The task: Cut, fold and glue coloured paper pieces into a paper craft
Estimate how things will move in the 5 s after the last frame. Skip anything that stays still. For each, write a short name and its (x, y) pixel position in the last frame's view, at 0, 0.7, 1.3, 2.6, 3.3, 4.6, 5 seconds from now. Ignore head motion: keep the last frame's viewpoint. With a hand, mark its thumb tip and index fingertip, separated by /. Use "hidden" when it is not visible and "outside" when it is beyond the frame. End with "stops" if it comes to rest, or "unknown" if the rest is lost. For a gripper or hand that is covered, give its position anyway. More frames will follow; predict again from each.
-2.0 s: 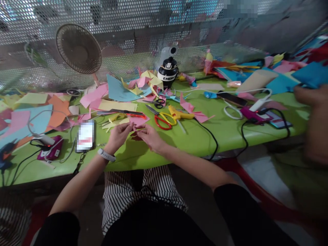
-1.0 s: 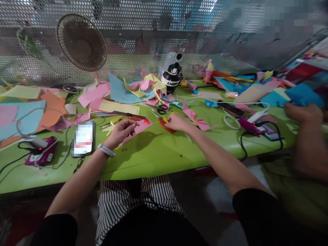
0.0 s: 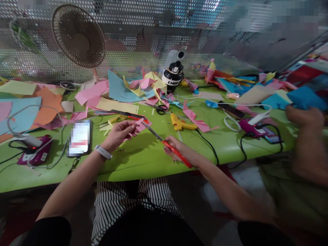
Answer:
red and yellow scissors: (167, 144) (169, 149) (172, 153) (175, 156) (171, 155) hidden (175, 157)
narrow pink paper strip: (134, 127) (138, 140) (139, 141) (140, 138) (139, 140) (140, 136) (140, 141)
left hand: (137, 126)/(138, 126) (144, 137)/(147, 132) (146, 138)/(149, 132) (146, 135)/(147, 131) (147, 136)/(147, 133) (146, 134)/(147, 131) (148, 137)/(149, 134)
right hand: (159, 150)/(165, 147) (161, 156)/(168, 153) (164, 159)/(172, 156) (168, 162)/(174, 159) (163, 162)/(172, 159) unknown

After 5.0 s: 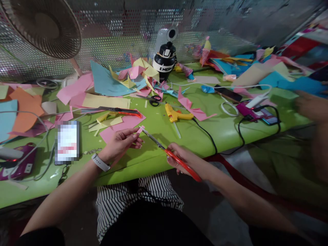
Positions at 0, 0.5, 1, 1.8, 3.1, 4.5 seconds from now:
narrow pink paper strip: (132, 141) (133, 141) (133, 143) (131, 142) (128, 146) (127, 152)
left hand: (140, 136)/(142, 131) (140, 136)/(143, 131) (142, 137)/(142, 139) (139, 135)/(140, 135) stops

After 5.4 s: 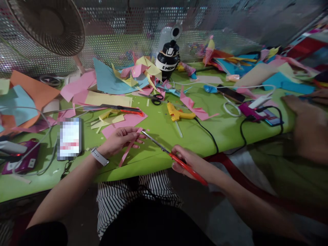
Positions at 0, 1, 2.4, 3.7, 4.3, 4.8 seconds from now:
red and yellow scissors: (174, 157) (172, 157) (158, 126) (162, 127) stops
narrow pink paper strip: (128, 149) (128, 149) (125, 138) (157, 95) (165, 87) hidden
left hand: (140, 135)/(144, 132) (141, 138)/(145, 135) (132, 123)/(134, 114) (129, 123)/(129, 113) (138, 133)/(140, 125) (133, 127)/(135, 122)
right hand: (168, 164)/(175, 160) (165, 165)/(173, 159) (157, 128)/(164, 126) (164, 97)/(167, 100) (174, 83)/(179, 77) (151, 112)/(152, 111)

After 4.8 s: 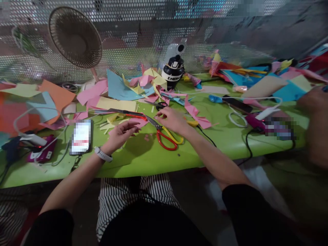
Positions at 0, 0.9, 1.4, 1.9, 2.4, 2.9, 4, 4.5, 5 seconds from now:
red and yellow scissors: (164, 133) (161, 129) (161, 127) (161, 127) (161, 127) (161, 127) (161, 125) (164, 119) (164, 119)
pink rectangular paper sheet: (134, 124) (139, 131) (142, 129) (141, 127) (134, 126) (135, 117) (136, 115) (130, 117) (131, 108)
red and black utility knife: (128, 114) (128, 114) (136, 118) (135, 117) (138, 106) (148, 107) (153, 106) stops
folded yellow paper piece: (113, 122) (114, 125) (113, 123) (113, 123) (119, 122) (117, 123) (117, 120) (121, 123) (117, 122)
left hand: (137, 130)/(140, 125) (131, 143)/(130, 128) (140, 143)/(132, 123) (133, 137)/(130, 122) (122, 136)/(125, 126) (129, 143)/(127, 125) (125, 136)/(125, 124) (117, 125)/(116, 116) (105, 118)/(109, 115)
right hand: (154, 117)/(156, 117) (160, 131)/(159, 124) (159, 127)/(157, 119) (146, 116)/(141, 110) (147, 113)/(146, 110) (153, 111)/(152, 109) (153, 120)/(151, 118) (137, 116)/(138, 113) (142, 105)/(142, 105)

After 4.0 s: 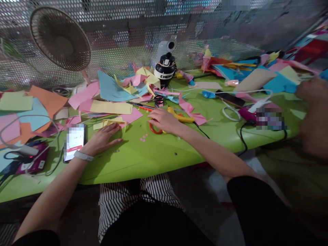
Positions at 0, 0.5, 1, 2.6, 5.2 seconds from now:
pink rectangular paper sheet: (131, 117) (125, 119) (125, 110) (106, 105) (106, 105)
folded yellow paper piece: (112, 124) (116, 125) (111, 125) (114, 139) hidden
left hand: (121, 139)/(120, 127) (112, 128)/(111, 119) (99, 122)/(103, 118) (112, 131)/(116, 130) unknown
right hand: (149, 121)/(146, 118) (132, 117)/(133, 114) (136, 106)/(136, 106) (129, 131)/(129, 131) (185, 102)/(181, 103)

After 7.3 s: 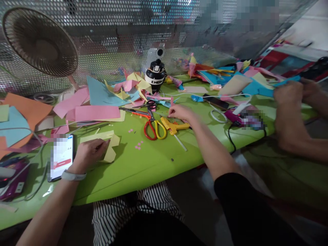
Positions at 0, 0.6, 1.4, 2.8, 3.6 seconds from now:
pink rectangular paper sheet: (97, 113) (97, 113) (91, 116) (98, 117) (98, 117)
dark metal tweezers: (86, 124) (86, 124) (86, 124) (112, 132) (138, 159)
folded pink paper piece: (173, 108) (177, 112) (183, 117) stops
right hand: (169, 117)/(169, 117) (153, 107)/(152, 107) (106, 124)/(103, 119) (119, 120)/(115, 121) (144, 173)/(137, 167)

